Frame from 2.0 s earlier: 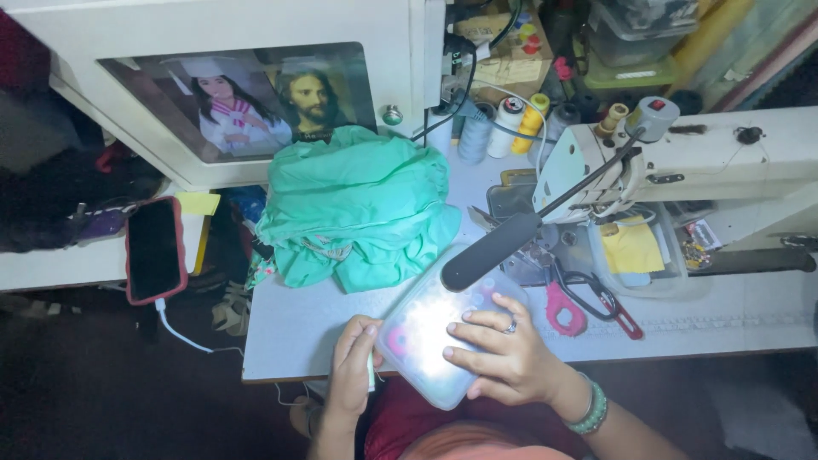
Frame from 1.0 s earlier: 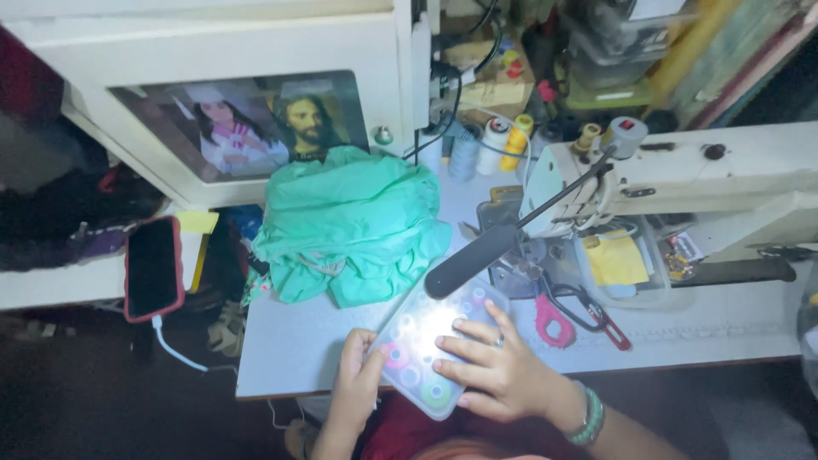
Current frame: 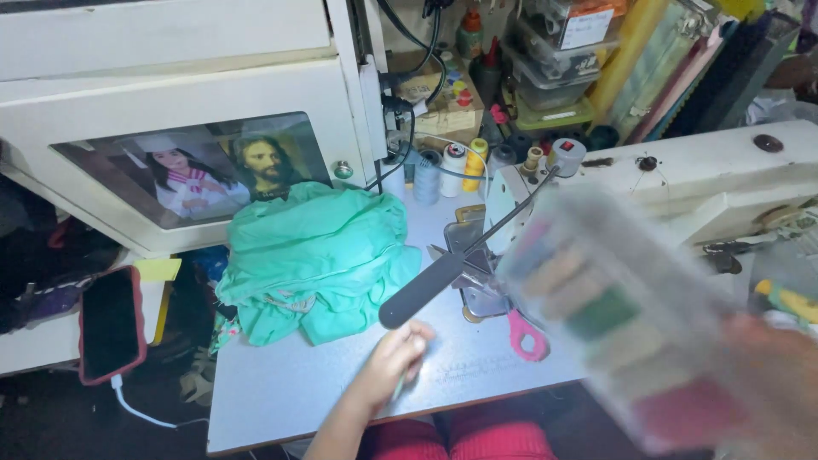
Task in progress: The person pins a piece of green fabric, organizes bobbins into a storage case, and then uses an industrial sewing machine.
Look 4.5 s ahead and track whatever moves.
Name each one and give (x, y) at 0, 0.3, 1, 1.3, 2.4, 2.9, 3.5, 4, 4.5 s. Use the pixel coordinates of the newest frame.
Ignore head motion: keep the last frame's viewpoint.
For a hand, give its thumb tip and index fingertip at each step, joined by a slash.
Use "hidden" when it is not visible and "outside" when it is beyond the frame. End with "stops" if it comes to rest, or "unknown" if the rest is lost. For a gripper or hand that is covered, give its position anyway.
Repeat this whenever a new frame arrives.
clear lidded box of thread spools: (620, 326) (587, 103) (431, 37) (417, 77) stops
clear tub with yellow cloth: (576, 275) (576, 275) (576, 275) (576, 275) (590, 283) (716, 267) (435, 42) (415, 27) (416, 29)
small pale green thread spool: (400, 383) (402, 362) (406, 322) (404, 320) (402, 310) (409, 310) (410, 314) (411, 318) (420, 318)
left hand: (422, 341)/(433, 341) (441, 296)/(449, 286) (428, 299)/(440, 290) (419, 304)/(433, 292) (412, 294)/(426, 284) (428, 297)/(432, 281) (432, 307)/(441, 293) (431, 306)/(440, 290) (434, 298)/(436, 277)
right hand: (568, 244)/(545, 267) (649, 121)/(652, 79) (455, 33)/outside (437, 80)/(442, 64) (598, 329)/(605, 331) (799, 377)/(790, 359) (467, 54)/(467, 44) (453, 65)/(459, 49) (488, 69)/(471, 24)

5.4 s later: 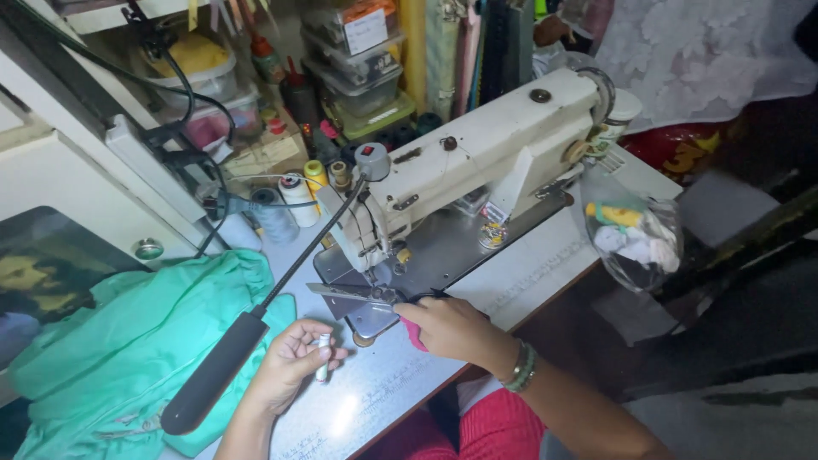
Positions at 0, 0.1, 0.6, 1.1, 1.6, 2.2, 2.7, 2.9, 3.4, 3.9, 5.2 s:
pink-handled and black-handled scissors: (403, 307) (419, 312) (471, 272) (446, 264) stops
small pale green thread spool: (323, 356) (323, 356) (320, 351) (318, 347) (307, 345) hidden hidden hidden hidden hidden hidden
small clear case of colorful bobbins: hidden hidden hidden hidden hidden (385, 319) (401, 292) (395, 299) (380, 312) (361, 339) (366, 343)
small clear case of metal bobbins: hidden hidden hidden hidden hidden (373, 324) (357, 336) (357, 337) (333, 318) (303, 307) (303, 307)
left hand: (330, 351)/(329, 334) (329, 351)/(328, 335) (321, 338)/(323, 323) (319, 331)/(325, 321) (313, 328)/(319, 324) (356, 360)/(341, 319) (367, 365)/(353, 314) (364, 362)/(357, 324) (338, 341)/(323, 306) (364, 354)/(345, 313) (364, 371)/(355, 318)
right hand: (428, 323)/(400, 308) (447, 332)/(419, 319) (487, 298)/(475, 281) (458, 212)/(464, 215) (454, 208)/(463, 215) (398, 336)/(367, 309) (401, 320)/(384, 275) (401, 322)/(380, 280) (393, 329)/(374, 299) (374, 352)/(357, 321) (384, 352)/(378, 329)

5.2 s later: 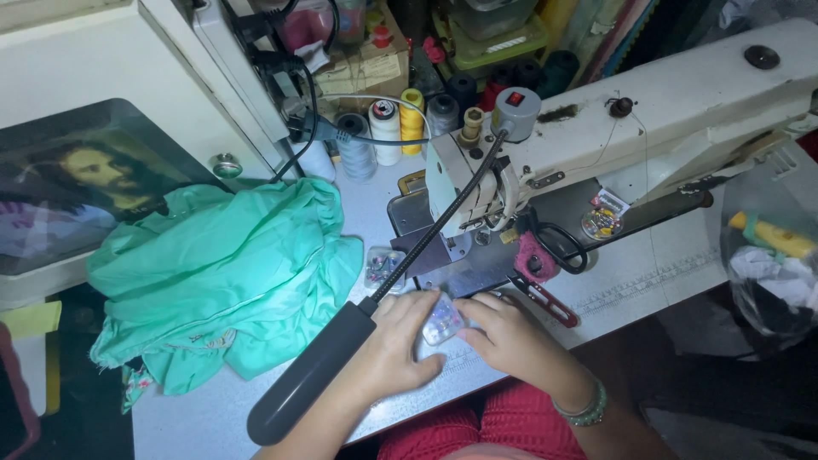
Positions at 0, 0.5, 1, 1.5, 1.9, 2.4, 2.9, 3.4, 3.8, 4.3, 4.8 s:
small clear case of colorful bobbins: (441, 319) (428, 317) (426, 318) (425, 321) (421, 320) (419, 319) (421, 319) (421, 321) (430, 317) (435, 323) (437, 322)
left hand: (435, 350)/(436, 290) (438, 347)/(422, 302) (436, 347)/(423, 300) (435, 348)/(424, 302) (443, 348)/(422, 294) (440, 349)/(421, 294) (438, 349)/(421, 293) (438, 350)/(421, 290) (435, 349)/(422, 296) (439, 346)/(441, 288) (438, 343)/(441, 305)
right hand: (459, 333)/(456, 304) (460, 334)/(447, 329) (449, 331)/(452, 337) (455, 325)/(459, 333) (440, 325)/(444, 327) (437, 322)/(444, 323) (443, 335)/(451, 336) (440, 329)/(446, 332) (458, 318)/(463, 316) (487, 302)/(489, 312) (451, 337)/(453, 329)

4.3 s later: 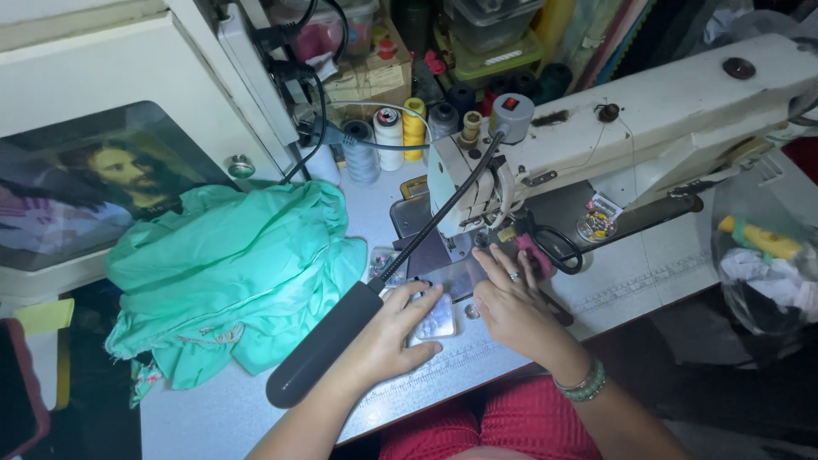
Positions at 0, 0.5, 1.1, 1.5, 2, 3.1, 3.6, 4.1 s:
small clear case of colorful bobbins: (435, 318) (436, 317) (557, 209) (569, 201) (583, 191) stops
small clear case of metal bobbins: (386, 266) (386, 266) (392, 267) (391, 267) (403, 284) hidden hidden (571, 203)
left hand: (439, 343)/(440, 287) (438, 341)/(441, 304) (383, 281)/(377, 267) (368, 271)/(353, 239) (399, 302)/(385, 251) (376, 269)/(379, 267) (366, 269)/(360, 247) (355, 263)/(349, 239)
right hand: (485, 301)/(487, 311) (450, 334)/(452, 326) (544, 236)/(562, 211) (552, 197)/(583, 194) (434, 322)/(425, 282) (573, 208)/(576, 204) (542, 237)/(551, 211) (406, 304)/(412, 263)

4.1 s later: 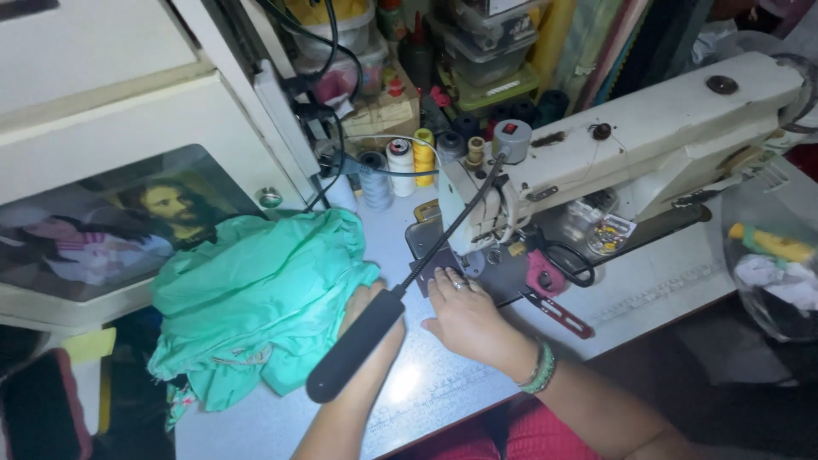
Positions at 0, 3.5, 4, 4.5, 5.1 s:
metal slide plate: (438, 272) (415, 281) stops

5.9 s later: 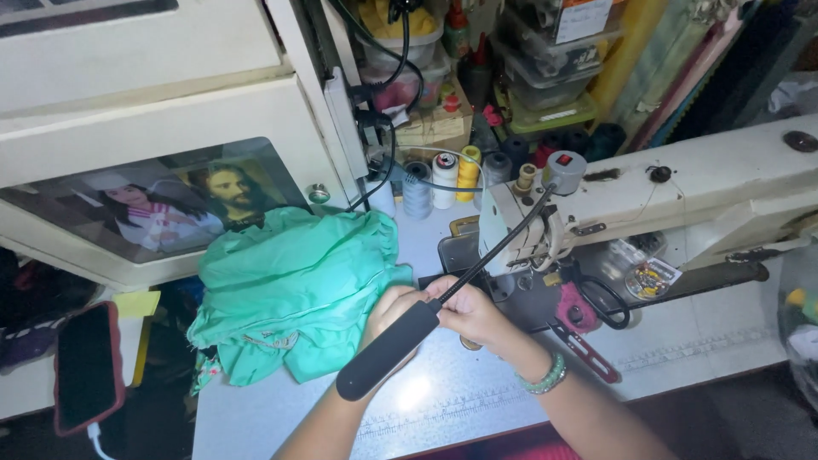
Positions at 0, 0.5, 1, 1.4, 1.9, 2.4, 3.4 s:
metal bobbin case: hidden hidden hidden (425, 344) (424, 364) (433, 358) (427, 363)
left hand: (430, 314)/(431, 296) (424, 316)/(425, 296) (417, 314)/(415, 294) (434, 355)/(435, 338) (421, 371)/(439, 363) (438, 358)/(442, 331) (438, 350)/(432, 300)
right hand: (435, 315)/(427, 294) (431, 322)/(415, 303) (432, 320)/(417, 299) (475, 327)/(466, 321) (661, 271)/(649, 251) (645, 252)/(641, 256) (542, 347)/(528, 318)

